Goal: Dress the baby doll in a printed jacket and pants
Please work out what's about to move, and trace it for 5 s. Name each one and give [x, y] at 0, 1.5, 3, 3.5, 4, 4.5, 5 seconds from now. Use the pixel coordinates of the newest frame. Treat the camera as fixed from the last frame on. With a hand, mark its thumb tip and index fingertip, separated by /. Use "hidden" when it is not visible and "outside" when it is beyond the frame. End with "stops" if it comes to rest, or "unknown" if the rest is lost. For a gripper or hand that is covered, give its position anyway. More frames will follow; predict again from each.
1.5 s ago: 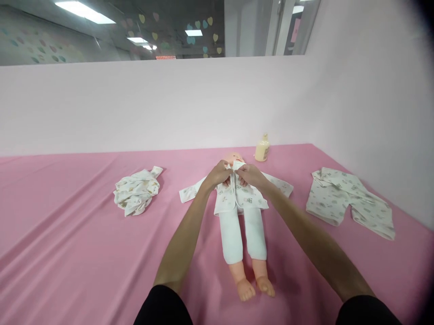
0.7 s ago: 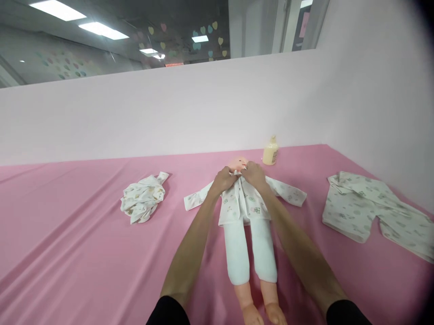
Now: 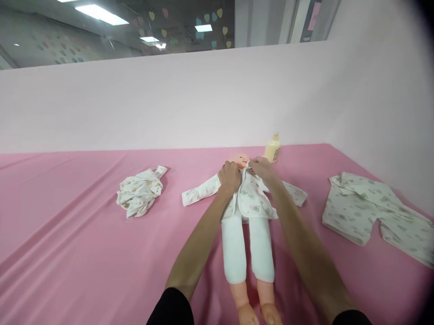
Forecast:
left hand: [234, 169]/[236, 170] [236, 168]/[241, 169] [236, 169]/[233, 163] [238, 169]/[234, 164] [238, 169]/[236, 164] [236, 168]/[235, 165] [237, 179]/[234, 178]
right hand: [249, 166]/[251, 166] [240, 169]/[239, 170] [237, 169]/[239, 169] [237, 170]/[239, 168] [238, 169]/[239, 168] [239, 170]/[236, 170] [237, 176]/[245, 177]

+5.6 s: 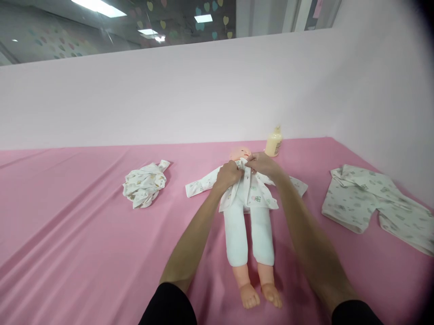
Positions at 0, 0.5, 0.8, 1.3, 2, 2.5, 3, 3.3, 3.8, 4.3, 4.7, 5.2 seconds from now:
left hand: [241, 173]/[236, 174] [232, 169]/[232, 171] [234, 166]/[230, 171] [240, 165]/[238, 168] [239, 164]/[239, 166] [239, 165]/[241, 167] [242, 165]/[242, 168] [239, 164]/[240, 168] [240, 164]/[241, 169] [238, 163]/[238, 165] [238, 165]/[238, 168] [246, 175]/[241, 175]
right hand: [247, 167]/[247, 167] [249, 167]/[250, 163] [251, 169]/[249, 164] [248, 165]/[246, 164] [246, 165]/[244, 164] [246, 164]/[242, 167] [243, 162]/[244, 164] [242, 165]/[240, 166] [243, 163]/[242, 164] [241, 161]/[235, 162] [238, 174]/[242, 161] [244, 170]/[245, 159]

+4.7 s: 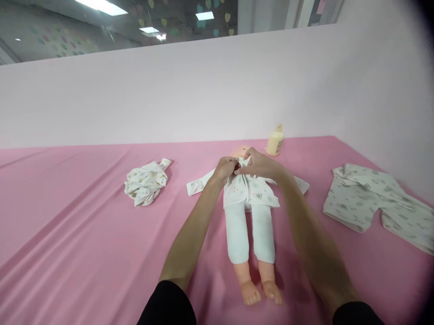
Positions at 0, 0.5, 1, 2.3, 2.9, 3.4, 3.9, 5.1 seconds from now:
left hand: [239, 163]/[240, 166] [247, 173]/[242, 173] [242, 172]/[234, 178] [243, 174]/[244, 180] [244, 174]/[246, 174] [245, 176]/[247, 173] [243, 176]/[246, 172] [240, 172]/[245, 175]
right hand: [239, 173]/[243, 159] [245, 169]/[246, 157] [245, 168]/[246, 160] [249, 169]/[249, 166] [252, 171]/[249, 166] [251, 172]/[249, 166] [249, 171]/[248, 167] [243, 171]/[242, 172]

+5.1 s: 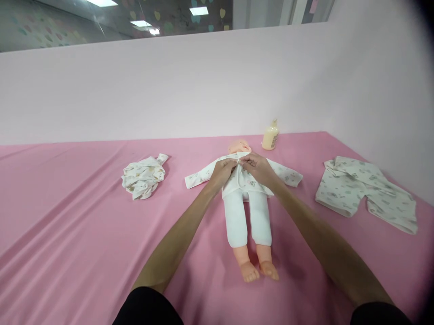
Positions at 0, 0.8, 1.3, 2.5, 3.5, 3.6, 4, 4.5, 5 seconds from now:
left hand: [238, 163]/[242, 166] [239, 161]/[238, 168] [239, 161]/[237, 169] [237, 163]/[236, 172] [236, 193]/[235, 187] [231, 191]/[234, 192] [242, 197]/[239, 185] [236, 192]/[238, 187] [236, 195]/[238, 196]
right hand: [240, 162]/[239, 163] [242, 165]/[240, 166] [243, 165]/[242, 164] [241, 168]/[241, 167] [256, 191]/[253, 192] [257, 190]/[254, 194] [258, 195]/[255, 195] [253, 194]/[251, 196] [256, 193]/[255, 199]

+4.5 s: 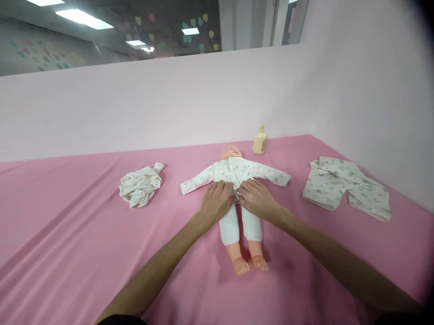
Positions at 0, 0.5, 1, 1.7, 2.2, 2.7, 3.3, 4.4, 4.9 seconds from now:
white printed baby pants: [344, 181] [344, 181] [344, 181] [344, 181] [344, 181] [347, 182] [316, 207] [298, 208] [290, 217]
left hand: [228, 194]/[230, 189] [227, 196]/[229, 197] [215, 202]/[214, 192] [212, 200]/[204, 208] [206, 203]/[199, 209] [215, 205]/[209, 213] [240, 220]/[239, 225] [278, 167]/[278, 167] [269, 176]/[270, 179]
right hand: [244, 194]/[242, 197] [246, 193]/[246, 199] [259, 199]/[253, 193] [264, 198]/[264, 207] unknown

